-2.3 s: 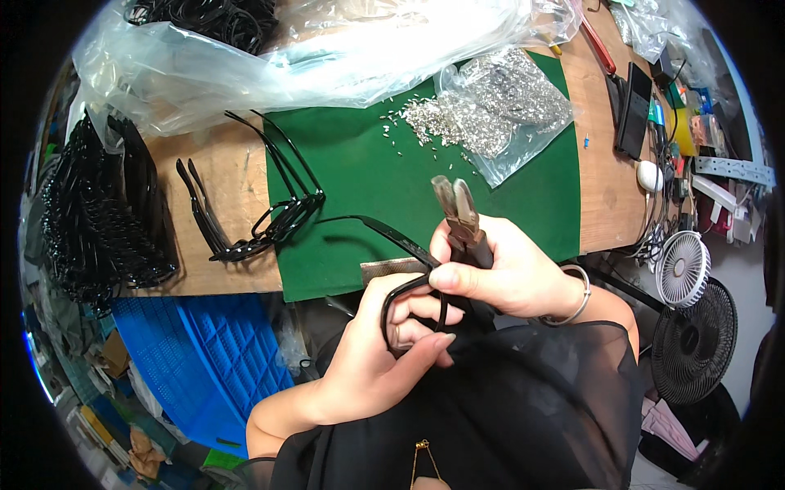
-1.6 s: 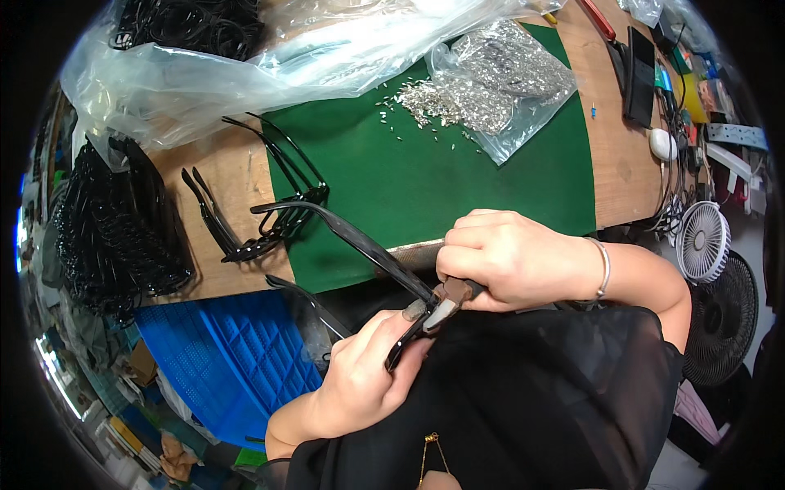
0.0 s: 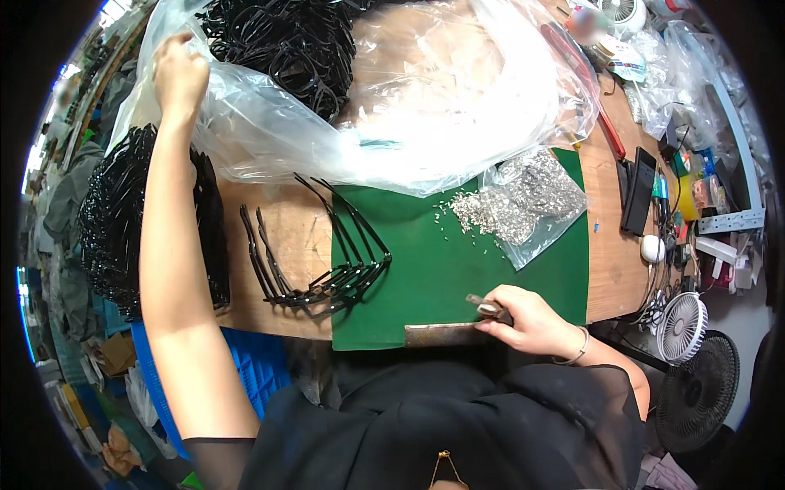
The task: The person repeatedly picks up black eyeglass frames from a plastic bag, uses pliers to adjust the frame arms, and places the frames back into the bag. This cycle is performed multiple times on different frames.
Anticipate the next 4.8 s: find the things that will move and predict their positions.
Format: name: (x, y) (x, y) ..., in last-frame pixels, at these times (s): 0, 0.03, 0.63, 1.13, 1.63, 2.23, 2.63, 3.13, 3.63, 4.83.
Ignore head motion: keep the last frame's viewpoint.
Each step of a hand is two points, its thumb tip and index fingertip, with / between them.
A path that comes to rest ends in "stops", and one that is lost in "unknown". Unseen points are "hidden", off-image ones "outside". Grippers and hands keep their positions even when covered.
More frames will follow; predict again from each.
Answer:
metal pliers with dark handles: (498, 314) (495, 313) (494, 281) (504, 257) (554, 292) (537, 299) (538, 314) (500, 337) (504, 309) (518, 309)
black eyeglass frame: hidden hidden (286, 165) (448, 274) (492, 250) (503, 252) (485, 253) (484, 257) (482, 273) (468, 336)
left hand: (204, 56)/(201, 35) (206, 48)/(203, 23) (196, 235)/(257, 167) (476, 363)/(405, 273) (506, 338)/(477, 258) (505, 334)/(487, 257) (496, 344)/(464, 261) (489, 345)/(458, 257) (482, 364)/(470, 269) (481, 361)/(470, 317)
right hand: (484, 329)/(491, 312) (480, 330)/(487, 313) (495, 291)/(500, 257) (504, 266)/(512, 259) (522, 307)/(528, 303) (513, 323)/(515, 325) (511, 335)/(508, 322) (499, 354)/(512, 340) (504, 320)/(508, 307) (490, 321)/(497, 317)

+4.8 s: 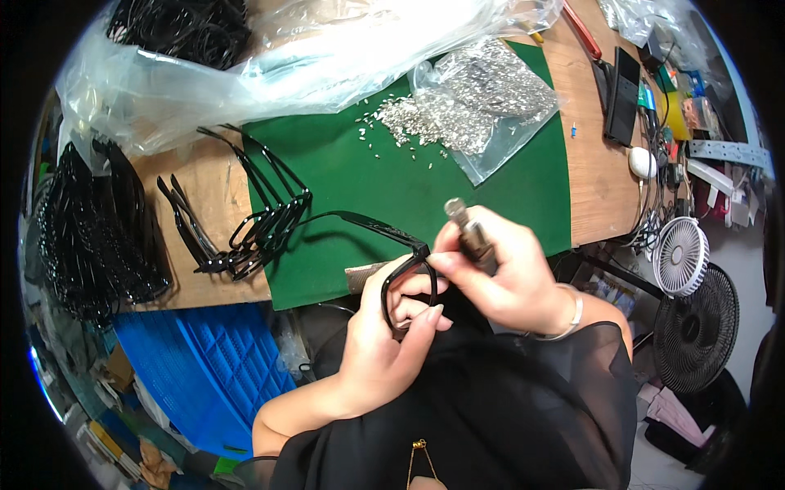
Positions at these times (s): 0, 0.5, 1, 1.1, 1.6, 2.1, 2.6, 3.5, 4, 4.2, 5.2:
metal pliers with dark handles: (473, 239) (465, 219) (462, 242) (472, 251) (433, 311) (450, 264) (421, 232) (446, 209) (461, 217) (435, 210) (406, 174)
black eyeglass frame: (413, 279) (418, 287) (410, 307) (399, 315) (385, 347) (361, 335) (277, 245) hidden hidden hidden hidden
black eyeglass frame: hidden hidden hidden hidden hidden hidden hidden hidden outside outside (312, 196)
left hand: (436, 310)/(414, 254) (440, 317)/(422, 261) (437, 347)/(424, 281) (423, 361)/(413, 291) (400, 363)/(403, 324) (373, 345)/(379, 309) (280, 242)/(258, 213) (121, 246)/(118, 208) outside unknown
right hand: (435, 259)/(446, 251) (426, 251)/(433, 249) (426, 283)/(431, 269) (436, 307)/(437, 277) (433, 324)/(439, 304) (435, 288)/(441, 264) (420, 257)/(415, 234) (424, 232)/(443, 223) (447, 236)/(455, 224) (441, 223)/(441, 210) (421, 184)/(425, 172)

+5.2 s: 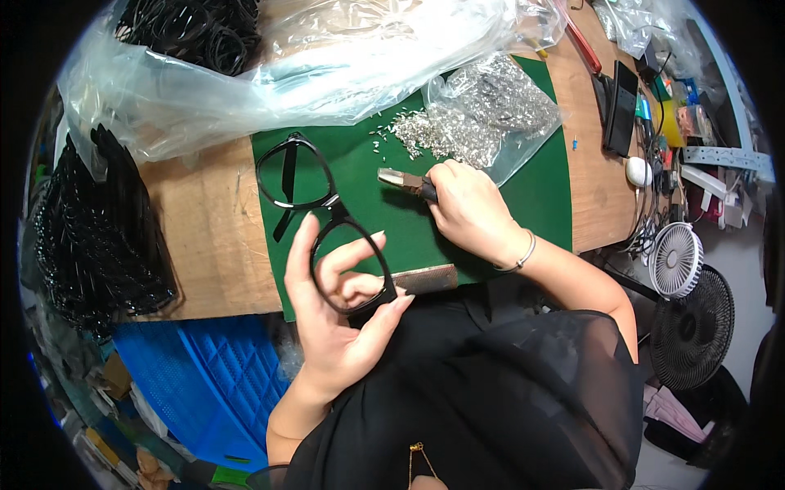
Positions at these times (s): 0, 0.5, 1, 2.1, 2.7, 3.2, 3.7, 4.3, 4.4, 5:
metal pliers with dark handles: (417, 186) (463, 244) (453, 288) (440, 220) (450, 240) (442, 234) (426, 312) (413, 274) (413, 234) (428, 223)
black eyeglass frame: (336, 208) (353, 200) (349, 220) (325, 260) (386, 294) (395, 311) (379, 359) (353, 313) (280, 247) (225, 239)
left hand: (402, 301)/(306, 217) (424, 283)/(335, 211) (412, 321)/(320, 222) (377, 328)/(300, 248) (418, 315)/(387, 266) (425, 335)/(404, 275) (406, 372)/(396, 329) (364, 318)/(363, 287) (299, 263)/(296, 231) outside
right hand: (432, 196)/(436, 184) (421, 273)/(429, 258) (446, 321)/(440, 297) (446, 236)/(447, 201) (414, 263)/(424, 249) (411, 281)/(416, 269) (435, 326)/(424, 300) (423, 295)/(426, 261) (414, 264)/(420, 237) (419, 245)/(427, 226)

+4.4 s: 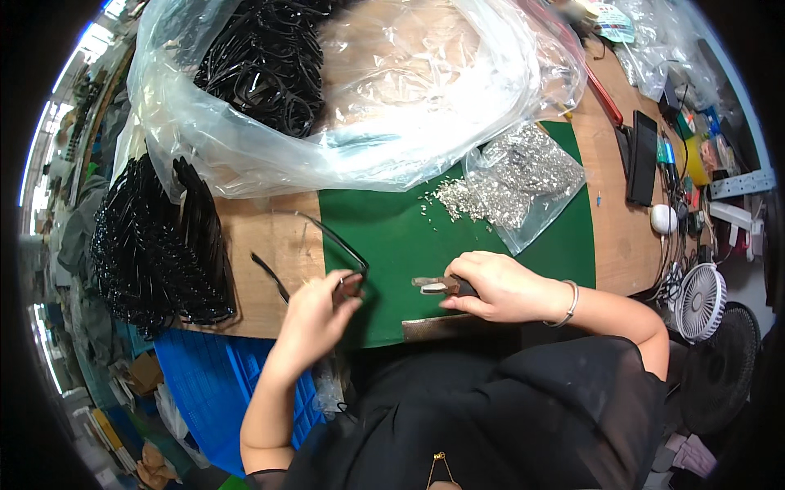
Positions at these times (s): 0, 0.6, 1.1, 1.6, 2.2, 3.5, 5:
metal pliers with dark handles: (449, 285) (462, 276) (471, 287) (465, 278) (469, 240) (501, 275) (470, 328)
black eyeglass frame: (341, 287) (317, 295) stops
black eyeglass frame: hidden hidden outside (365, 247) (395, 272) (443, 245) (421, 257)
left hand: (353, 302)/(352, 276) outside outside (312, 316)/(319, 269) (444, 357)/(361, 270) (480, 323)/(426, 252) (451, 340)/(396, 254)
right hand: (447, 310)/(455, 288) (453, 295)/(462, 279) (463, 305)/(471, 289) (486, 283)/(478, 252) (478, 250)/(486, 242) (477, 311)/(479, 308) (471, 351)/(493, 334)

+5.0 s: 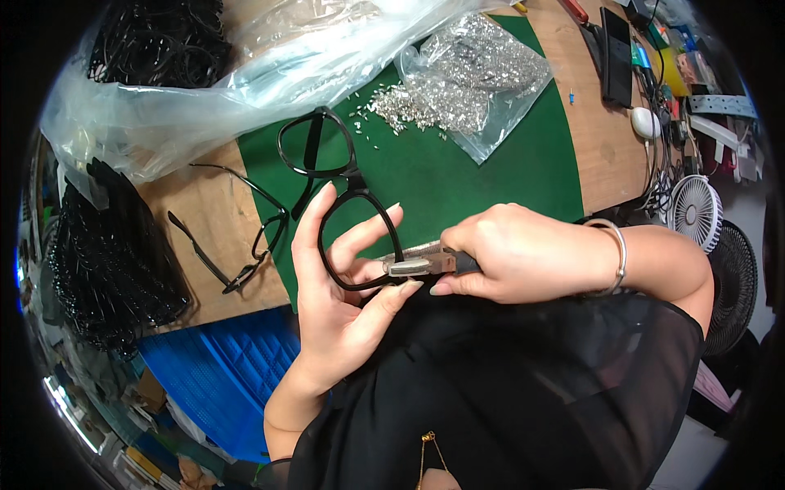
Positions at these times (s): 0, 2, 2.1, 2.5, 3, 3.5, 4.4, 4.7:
metal pliers with dark handles: (440, 261) (428, 196) (431, 202) (430, 290) (430, 276) (394, 213) (411, 222) (423, 214)
black eyeglass frame: (356, 181) (400, 282) (399, 286) (385, 337) (384, 328) (253, 246) (260, 269) (260, 269)
left hand: (417, 282)/(324, 185) (432, 310)/(402, 250) (429, 315)/(401, 254) (411, 358)/(403, 312) (398, 335)/(393, 301) (271, 244)/(255, 227) unknown
right hand: (447, 291)/(471, 265) (403, 247)/(410, 246) (403, 253)/(410, 249) (434, 306)/(428, 286) (426, 289)/(428, 265) (395, 249)/(401, 226) (408, 249)/(412, 225) (416, 242)/(420, 222)

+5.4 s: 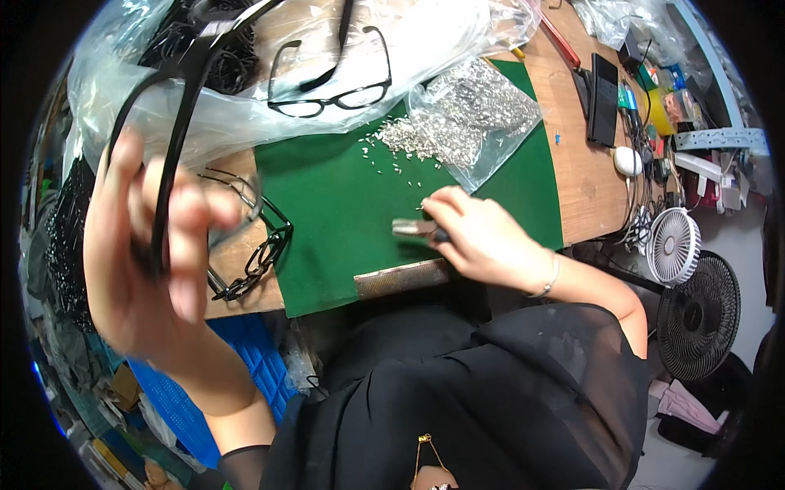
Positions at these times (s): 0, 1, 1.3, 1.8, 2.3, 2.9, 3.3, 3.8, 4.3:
metal pliers with dark handles: (428, 230) (475, 227) (477, 233) (450, 238) (452, 240) (436, 240) (443, 295) (423, 284) (422, 201)
black eyeglass frame: (196, 59) (371, 198) (382, 196) (371, 200) (361, 202) (362, 204) (369, 211) (364, 209) (368, 283)
left hand: (109, 220)/(146, 145) (433, 283)/(347, 211) (441, 273)/(368, 211) (429, 279)/(348, 214) (428, 279)/(341, 219) (425, 282)/(339, 217) (412, 308)/(333, 219) (399, 303)/(340, 217) (399, 355)/(331, 260)
right hand: (440, 238)/(428, 201) (437, 250)/(443, 239) (438, 262)/(445, 252) (422, 275)/(426, 269) (422, 271)/(420, 261) (412, 276)/(412, 271) (437, 319)/(436, 297) (437, 302)/(445, 280) (431, 216)/(435, 204)

